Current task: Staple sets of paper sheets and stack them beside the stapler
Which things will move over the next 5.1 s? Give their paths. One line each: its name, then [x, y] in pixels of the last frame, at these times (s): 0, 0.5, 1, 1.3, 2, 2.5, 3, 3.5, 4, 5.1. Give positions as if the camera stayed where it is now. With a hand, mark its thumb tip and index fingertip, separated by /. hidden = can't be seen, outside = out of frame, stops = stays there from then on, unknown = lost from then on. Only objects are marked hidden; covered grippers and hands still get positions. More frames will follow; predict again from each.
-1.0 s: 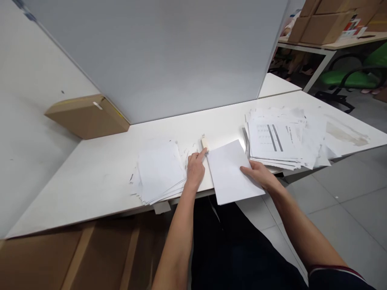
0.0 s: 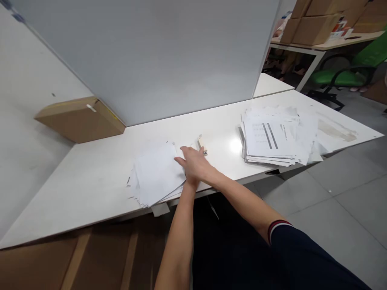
paper sheet with dark bars: [268, 137] [268, 137] [266, 134] [264, 135] [219, 161] [219, 163] [214, 163] hidden hidden hidden
blank white paper set: hidden hidden hidden hidden [270, 134] [270, 134] [243, 135] [216, 159] [216, 151] [210, 141]
right hand: [178, 157]/[183, 156] [255, 156]/[255, 144] [260, 149]/[257, 150] [261, 147]/[257, 147] [252, 150]/[253, 144] [251, 153]/[250, 151] [236, 160]/[231, 159] [209, 187]/[202, 186] [231, 148]/[227, 147] [229, 142]/[226, 143]

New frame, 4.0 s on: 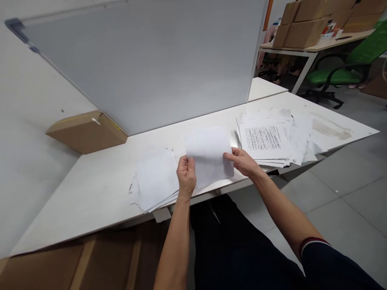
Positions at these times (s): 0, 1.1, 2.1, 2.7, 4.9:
blank white paper set: [209, 155] [203, 147] [217, 158] [229, 175] [158, 178]
left hand: [192, 159]/[193, 158] [186, 161]/[178, 156] [191, 160]/[189, 157] [194, 165]/[197, 154] [199, 163]/[196, 152]
right hand: [224, 152]/[221, 151] [221, 147]/[219, 148] [227, 154]/[232, 158] [236, 171]/[232, 172] [182, 166]/[187, 168]

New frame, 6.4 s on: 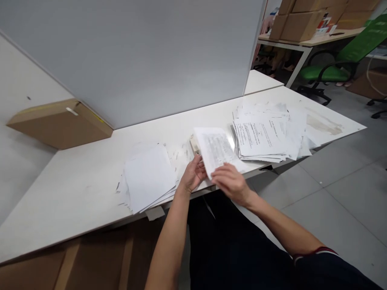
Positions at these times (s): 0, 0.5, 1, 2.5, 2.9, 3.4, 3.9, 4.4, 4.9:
densely printed paper sheet: [218, 151] [211, 165] [211, 165] hidden hidden hidden hidden hidden hidden
printed paper set: [260, 135] [260, 135] [258, 134] [203, 150] [200, 151] [201, 147] [202, 158] [222, 177] [222, 167]
left hand: [200, 154]/[209, 156] [197, 160]/[197, 158] [197, 161]/[197, 158] [184, 156]/[186, 154] [185, 159]/[185, 159] [186, 161]/[172, 152] [193, 166]/[193, 165] [186, 159]/[185, 152] [189, 163]/[192, 149]
right hand: [214, 182]/[211, 182] [241, 154]/[245, 146] [253, 145]/[250, 146] [225, 144]/[225, 144] [217, 153]/[217, 148] [225, 142]/[220, 145] [225, 151]/[220, 155] [228, 170]/[226, 171] [229, 165]/[225, 164]

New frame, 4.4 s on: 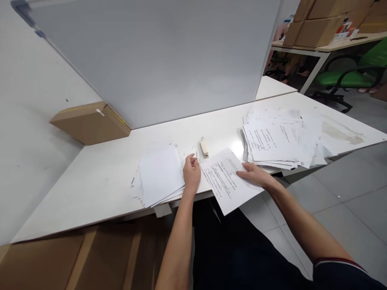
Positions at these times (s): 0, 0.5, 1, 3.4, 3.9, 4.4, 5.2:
printed paper set: [230, 179] [230, 170] [231, 169] [161, 177] stops
printed paper sheet: [271, 139] [271, 139] [271, 139] [271, 139] [271, 139] [271, 139] [259, 142]
left hand: [196, 159]/[195, 153] [198, 164]/[202, 150] [198, 166]/[204, 151] [208, 160]/[203, 155] [202, 162]/[199, 151] [201, 162]/[198, 151] [208, 164]/[209, 158]
right hand: [236, 172]/[234, 174] [237, 168]/[233, 167] [237, 168]/[233, 166] [175, 172]/[176, 165] [229, 154]/[227, 151] [256, 159]/[256, 153] [252, 156]/[253, 158]

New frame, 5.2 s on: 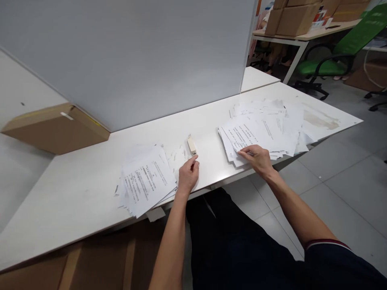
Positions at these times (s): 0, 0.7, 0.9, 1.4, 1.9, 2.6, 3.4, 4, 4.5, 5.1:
printed paper sheet: [246, 136] [212, 168] [209, 170] [203, 174] hidden hidden hidden hidden hidden hidden
printed paper set: hidden [255, 133] [251, 134] [227, 148] [201, 168] [197, 157] [195, 160] [196, 160] [197, 148] [206, 167]
left hand: [197, 163]/[198, 156] [205, 160]/[203, 158] [199, 163]/[198, 160] [189, 160]/[197, 159] [192, 164]/[193, 159] [181, 162]/[181, 158] [190, 168]/[182, 161] [191, 168]/[191, 164] [179, 163]/[168, 153] [174, 156]/[178, 152]
right hand: [240, 151]/[241, 153] [228, 166]/[224, 165] [239, 153]/[242, 141] [230, 168]/[218, 159] [210, 177]/[210, 164] [216, 156]/[216, 154] [221, 148]/[217, 153] [217, 148]/[215, 152] [218, 150]/[213, 148] [218, 166]/[213, 162]

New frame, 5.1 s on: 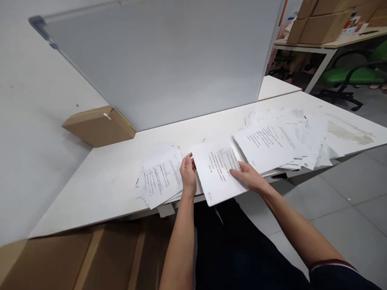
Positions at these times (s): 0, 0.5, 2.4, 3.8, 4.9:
printed paper set: [219, 170] [233, 176] [166, 174] stops
printed paper sheet: [265, 142] [265, 142] [265, 142] [232, 166] [204, 173]
printed paper sheet: hidden hidden hidden [267, 144] [236, 164]
left hand: [190, 157]/[193, 153] [201, 163]/[203, 152] [207, 164]/[206, 152] [220, 164]/[217, 162] [197, 166]/[202, 164]
right hand: [230, 170]/[225, 166] [241, 178]/[237, 176] [193, 168]/[196, 166] [221, 198]/[220, 197] [260, 151]/[255, 158]

